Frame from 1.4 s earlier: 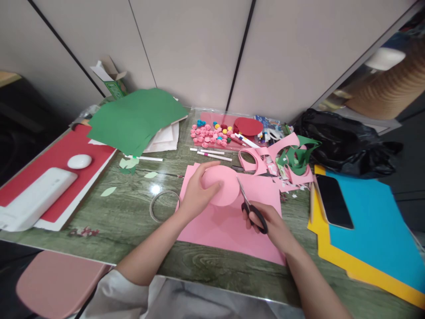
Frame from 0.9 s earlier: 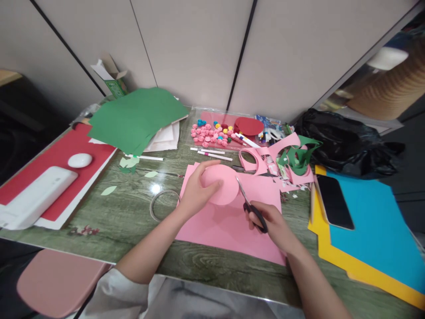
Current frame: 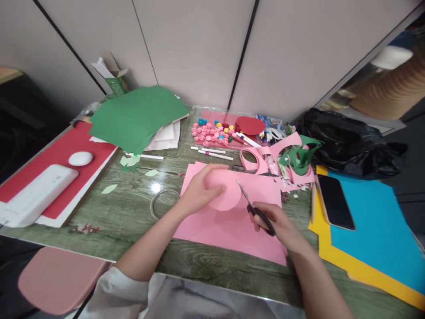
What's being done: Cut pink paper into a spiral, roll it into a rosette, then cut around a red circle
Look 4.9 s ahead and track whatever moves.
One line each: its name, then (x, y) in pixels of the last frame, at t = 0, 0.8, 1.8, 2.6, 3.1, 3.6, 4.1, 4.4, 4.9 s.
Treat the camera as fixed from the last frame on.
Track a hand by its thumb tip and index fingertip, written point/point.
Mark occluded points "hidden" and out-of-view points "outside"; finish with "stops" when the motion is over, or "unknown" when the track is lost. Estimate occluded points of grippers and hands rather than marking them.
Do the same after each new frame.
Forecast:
pink paper circle: (222, 189) (221, 190) (224, 184) (222, 184) (221, 180) (224, 185) (224, 186) (224, 185) (222, 182)
left hand: (223, 186)/(227, 168) (223, 187)/(228, 170) (224, 182)/(222, 164) (224, 181)/(223, 163) (223, 178)/(218, 161) (225, 182)/(224, 163) (226, 183)/(227, 165) (225, 183)/(225, 164) (224, 181)/(222, 161)

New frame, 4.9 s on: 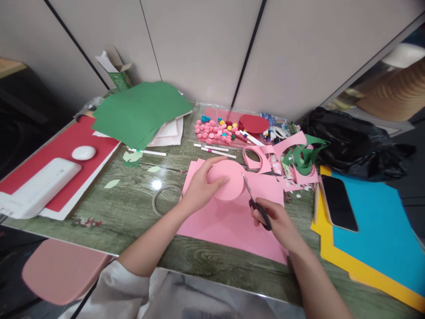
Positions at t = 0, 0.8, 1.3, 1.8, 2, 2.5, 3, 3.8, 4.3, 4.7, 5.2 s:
left hand: (228, 178)/(226, 159) (229, 182)/(233, 164) (228, 181)/(230, 163) (228, 180)/(229, 162) (229, 183)/(234, 165) (227, 183)/(232, 164) (226, 180)/(229, 162) (229, 184)/(235, 166) (226, 184)/(232, 165) (226, 182)/(229, 163) (229, 188)/(236, 169)

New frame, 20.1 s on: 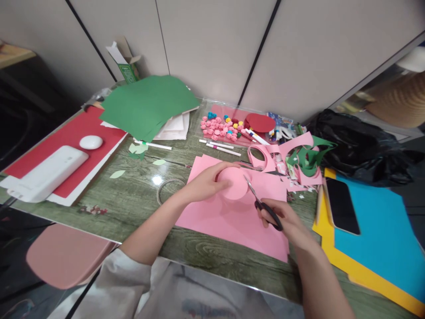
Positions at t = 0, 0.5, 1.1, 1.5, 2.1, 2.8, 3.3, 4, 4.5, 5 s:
left hand: (230, 183)/(243, 166) (231, 186)/(245, 169) (229, 182)/(241, 164) (231, 185)/(245, 168) (230, 184)/(244, 167) (231, 182)/(243, 166) (231, 187)/(246, 172) (231, 183)/(244, 167) (231, 188)/(248, 175) (229, 186)/(245, 171)

